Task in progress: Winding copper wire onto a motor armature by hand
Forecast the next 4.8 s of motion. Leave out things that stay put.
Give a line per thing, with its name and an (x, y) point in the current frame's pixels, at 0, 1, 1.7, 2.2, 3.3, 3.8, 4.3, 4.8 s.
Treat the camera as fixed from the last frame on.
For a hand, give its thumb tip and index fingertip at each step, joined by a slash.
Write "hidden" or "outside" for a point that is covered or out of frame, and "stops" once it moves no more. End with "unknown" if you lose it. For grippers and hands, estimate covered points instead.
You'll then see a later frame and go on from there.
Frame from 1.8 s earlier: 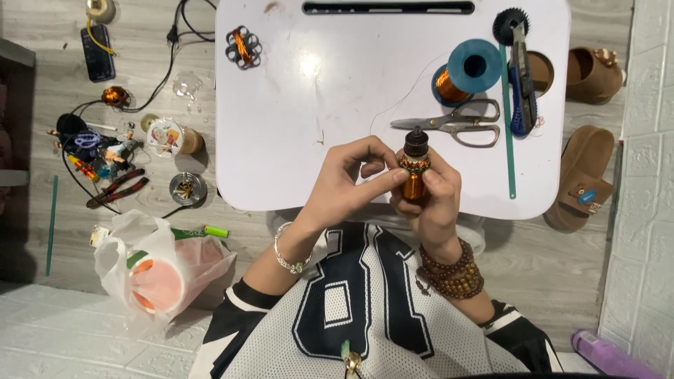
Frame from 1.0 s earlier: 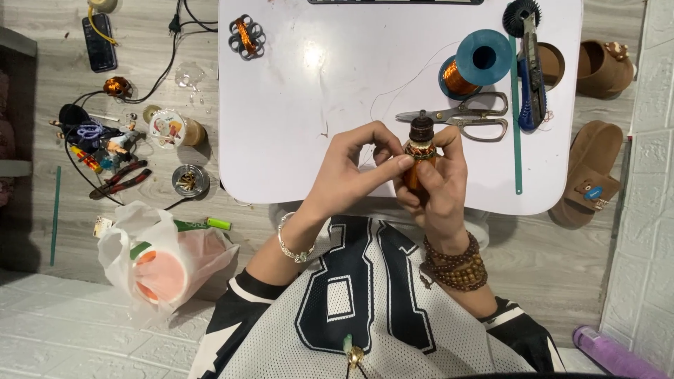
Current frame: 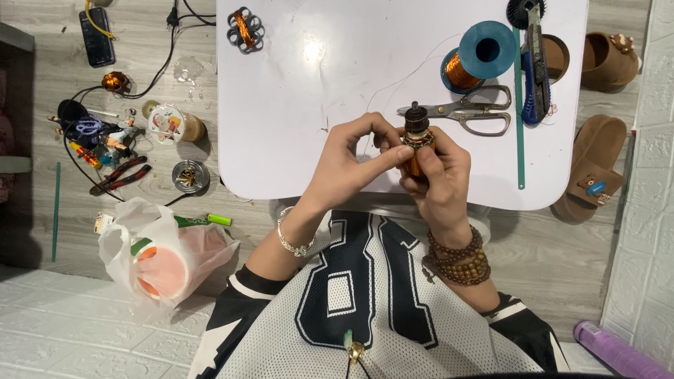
copper-wound motor armature: (418, 144) (428, 149) (426, 154) (428, 155) (427, 150) (430, 154) stops
thin copper wire strand: (370, 100) (395, 96) (391, 106) (381, 105) (371, 120) hidden hidden hidden
left hand: (409, 152)/(403, 147) (408, 149)/(403, 147) (414, 164)/(406, 157) stops
right hand: (424, 147)/(397, 137) (413, 160)/(434, 129) (438, 157)/(405, 146) (435, 159)/(423, 137) (438, 154)/(414, 137) (437, 161)/(409, 143) (450, 157)/(434, 142) (437, 155)/(410, 152)

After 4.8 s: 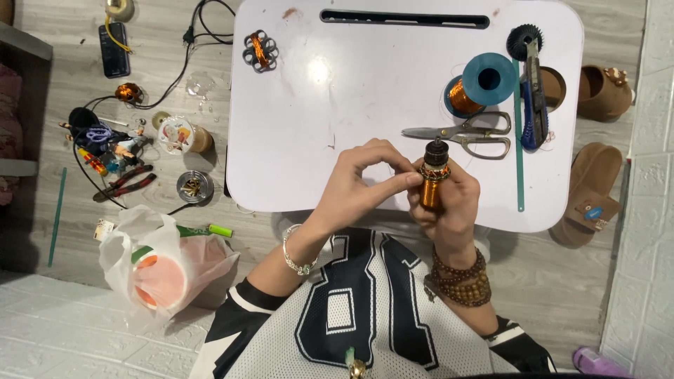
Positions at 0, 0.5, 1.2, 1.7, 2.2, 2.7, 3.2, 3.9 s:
right hand: (440, 173)/(414, 169) (440, 187)/(437, 161) (448, 169)/(406, 154) (438, 178)/(418, 160) (438, 181)/(412, 161) (455, 172)/(422, 161) (448, 181)/(437, 162) (456, 170)/(412, 165)

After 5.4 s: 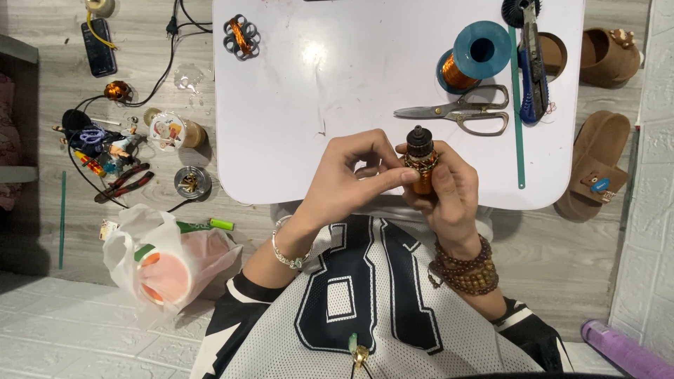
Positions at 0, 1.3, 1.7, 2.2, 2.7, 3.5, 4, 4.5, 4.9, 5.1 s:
copper-wound motor armature: (421, 164) (425, 169) (430, 171) (430, 175) (425, 168) (423, 169) (423, 166) (428, 167) stops
left hand: (415, 176)/(404, 170) (415, 182)/(407, 175) (417, 181)/(408, 176) (420, 188)/(421, 152) (419, 183)/(424, 145) (418, 183)/(426, 145) (419, 181)/(428, 144) (414, 177)/(421, 143) (419, 177)/(425, 141) (421, 183)/(429, 144)
right hand: (439, 165)/(402, 152) (432, 177)/(412, 162) (437, 174)/(409, 163) (451, 170)/(427, 151) (416, 187)/(409, 161) (432, 187)/(431, 163) (439, 173)/(426, 157) (452, 163)/(421, 156) (456, 154)/(420, 150) (458, 154)/(426, 152)

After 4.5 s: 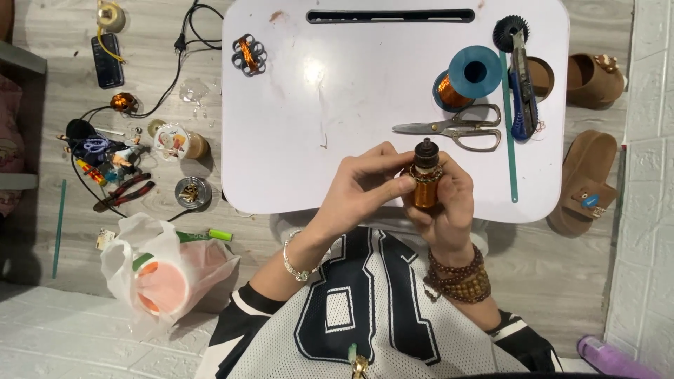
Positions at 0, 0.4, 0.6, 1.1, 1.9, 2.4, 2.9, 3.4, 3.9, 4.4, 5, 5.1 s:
copper-wound motor armature: (425, 177) (426, 178) (426, 178) (418, 174) (423, 176) (429, 178) (430, 179) (420, 190) (411, 181) (384, 136) stops
left hand: (412, 186)/(419, 154) (416, 187)/(422, 153) (419, 192)/(426, 156) (412, 186)/(412, 154) (412, 181)/(417, 155) (424, 190)/(430, 154) (420, 191)/(427, 164) (409, 200)/(435, 152) (393, 203)/(406, 180) (361, 154)/(371, 137) (360, 155)/(375, 129) (360, 157)/(375, 128)
right hand: (448, 174)/(418, 167) (451, 165)/(418, 161) (454, 165)/(423, 163) (416, 191)/(419, 157) (438, 184)/(419, 166) (437, 182)/(401, 174) (450, 177)/(402, 183) (422, 173)/(419, 208) (393, 188)/(388, 206) (473, 166)/(515, 123) (397, 170)/(395, 172) (401, 168)/(398, 171)

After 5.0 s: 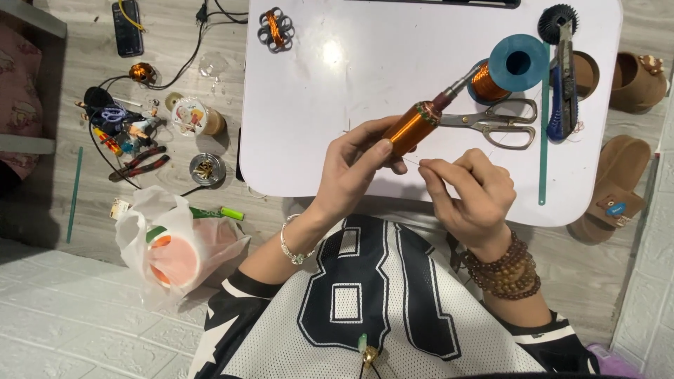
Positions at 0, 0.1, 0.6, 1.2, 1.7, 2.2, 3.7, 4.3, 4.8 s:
copper-wound motor armature: (414, 127) (415, 128) (411, 134) (412, 135) (412, 137) (407, 138) (420, 145) (419, 155) (412, 156)
thin copper wire strand: (415, 162) (417, 162) (420, 164) (421, 165) (423, 164) (419, 167) (432, 161) (449, 157) (455, 161)
left hand: (390, 143)/(405, 117) (389, 145)/(406, 116) (385, 148)/(416, 119) (395, 163)/(416, 119) (392, 158)/(420, 128) (405, 164)/(423, 129) (410, 171)/(427, 131) (403, 166)/(438, 142) (396, 168)/(425, 143)
right hand: (425, 162)/(423, 164) (429, 160)/(426, 164) (430, 161)/(428, 165) (432, 163)/(430, 165) (426, 164)/(427, 168) (423, 165)/(425, 169) (438, 157)/(436, 161) (463, 147)/(462, 152) (463, 159)/(463, 149)

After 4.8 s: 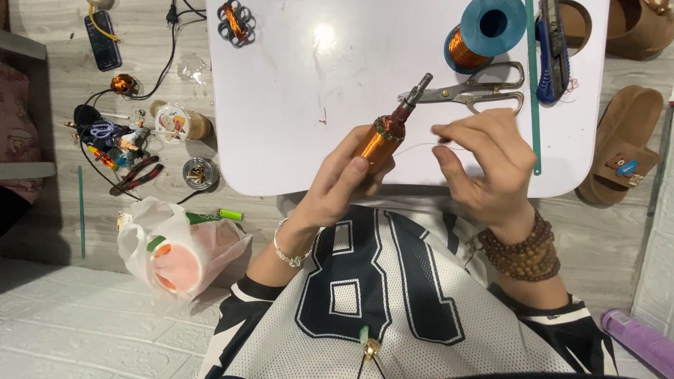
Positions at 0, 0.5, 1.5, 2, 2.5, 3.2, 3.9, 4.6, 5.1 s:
copper-wound motor armature: (381, 143) (389, 153) (378, 148) (383, 151) (389, 154) (379, 143) (398, 179) (408, 179) (402, 150)
thin copper wire strand: (424, 144) (408, 163) (402, 170) (418, 165) (431, 162) (421, 145) (426, 150) (423, 159) (418, 157)
left hand: (363, 159)/(395, 128) (371, 173)/(402, 137) (362, 168)/(397, 130) (366, 174)/(395, 132) (385, 183)/(390, 128) (366, 160)/(392, 132) (388, 194)/(415, 165) (405, 198)/(410, 153) (404, 170)/(394, 128)
right hand: (433, 141)/(431, 130) (402, 163)/(411, 157) (402, 168)/(406, 164) (431, 154)/(433, 157) (451, 148)/(455, 146) (442, 130)/(445, 131) (431, 137)/(431, 133) (427, 154)/(433, 146) (427, 163)/(429, 160)

